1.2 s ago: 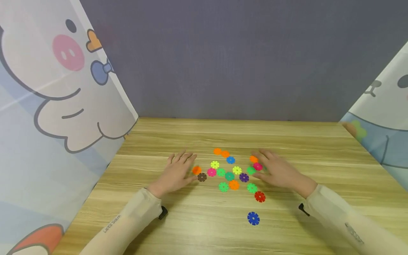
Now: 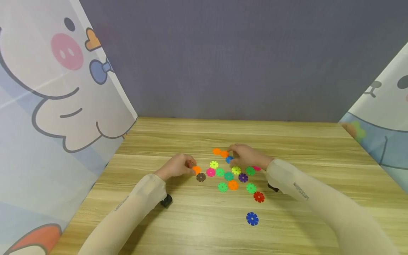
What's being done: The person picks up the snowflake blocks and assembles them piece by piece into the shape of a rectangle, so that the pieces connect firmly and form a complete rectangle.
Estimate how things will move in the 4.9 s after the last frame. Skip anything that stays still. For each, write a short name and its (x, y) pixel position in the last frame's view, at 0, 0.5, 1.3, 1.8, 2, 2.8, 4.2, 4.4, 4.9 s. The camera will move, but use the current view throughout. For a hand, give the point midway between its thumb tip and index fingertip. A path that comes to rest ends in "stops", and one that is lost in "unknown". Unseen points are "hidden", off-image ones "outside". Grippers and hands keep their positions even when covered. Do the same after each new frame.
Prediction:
orange snowflake block: (196, 170) (197, 170) (195, 171) (198, 168) (200, 165) (206, 156) (213, 155) (215, 156) (216, 157)
left hand: (194, 173) (194, 174) (193, 173) (195, 169) (197, 166) (204, 158) (210, 157) (212, 158) (214, 158)

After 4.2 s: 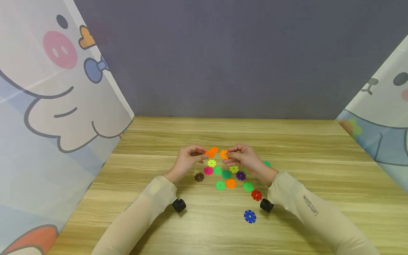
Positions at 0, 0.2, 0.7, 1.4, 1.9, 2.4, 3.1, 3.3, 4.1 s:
orange snowflake block: (210, 154) (212, 154) (214, 155) (214, 156) (215, 156) (215, 159) (215, 161) (214, 162) (212, 167)
orange snowflake block: (224, 154) (224, 155) (221, 156) (219, 157) (220, 157) (221, 159) stops
left hand: (208, 156) (210, 157) (211, 157) (211, 159) (211, 160) (211, 163) stops

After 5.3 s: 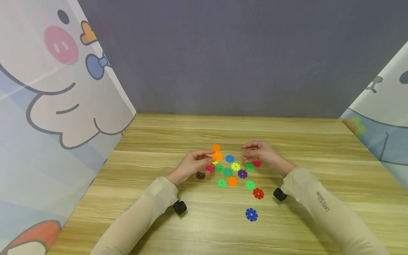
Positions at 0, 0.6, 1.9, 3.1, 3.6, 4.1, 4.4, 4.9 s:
pink snowflake block: (256, 164) (256, 164) (255, 163) (256, 167) (256, 166) (247, 157) (242, 157) (234, 158)
right hand: (244, 152) (255, 157) (257, 166) (258, 171) (259, 166) (251, 158) (246, 157) (239, 159)

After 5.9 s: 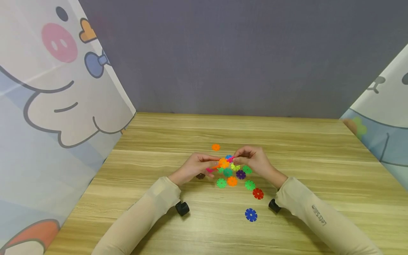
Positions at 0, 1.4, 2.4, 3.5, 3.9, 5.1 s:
right hand: (235, 160) (235, 160) (234, 162) (236, 155) (246, 151) (254, 155)

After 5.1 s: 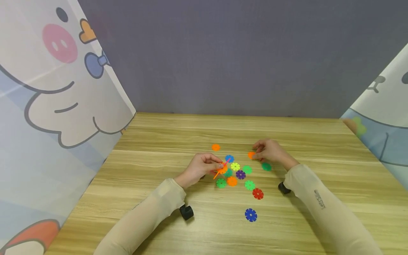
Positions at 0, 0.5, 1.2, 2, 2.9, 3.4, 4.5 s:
orange snowflake block: (252, 155) (252, 155) (253, 156) (249, 158) (241, 160) (237, 160) (234, 164)
right hand: (254, 155) (253, 157) (254, 159) (253, 158) (243, 160) (239, 160) (236, 164)

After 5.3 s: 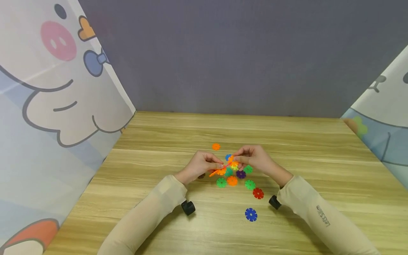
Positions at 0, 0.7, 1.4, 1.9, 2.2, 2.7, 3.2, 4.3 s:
orange snowflake block: (214, 173) (213, 174) (217, 176) (218, 178) (218, 178) (217, 179) stops
orange snowflake block: (232, 161) (229, 158) (225, 154) (227, 156) (227, 156) (228, 158) (228, 161) (233, 167)
teal snowflake block: (267, 167) (267, 167) (267, 167) (267, 166) (267, 167) (265, 167) (250, 163) (241, 162)
right hand: (236, 160) (250, 157) (265, 166) (269, 170) (269, 171) (266, 169) (254, 164) (245, 163)

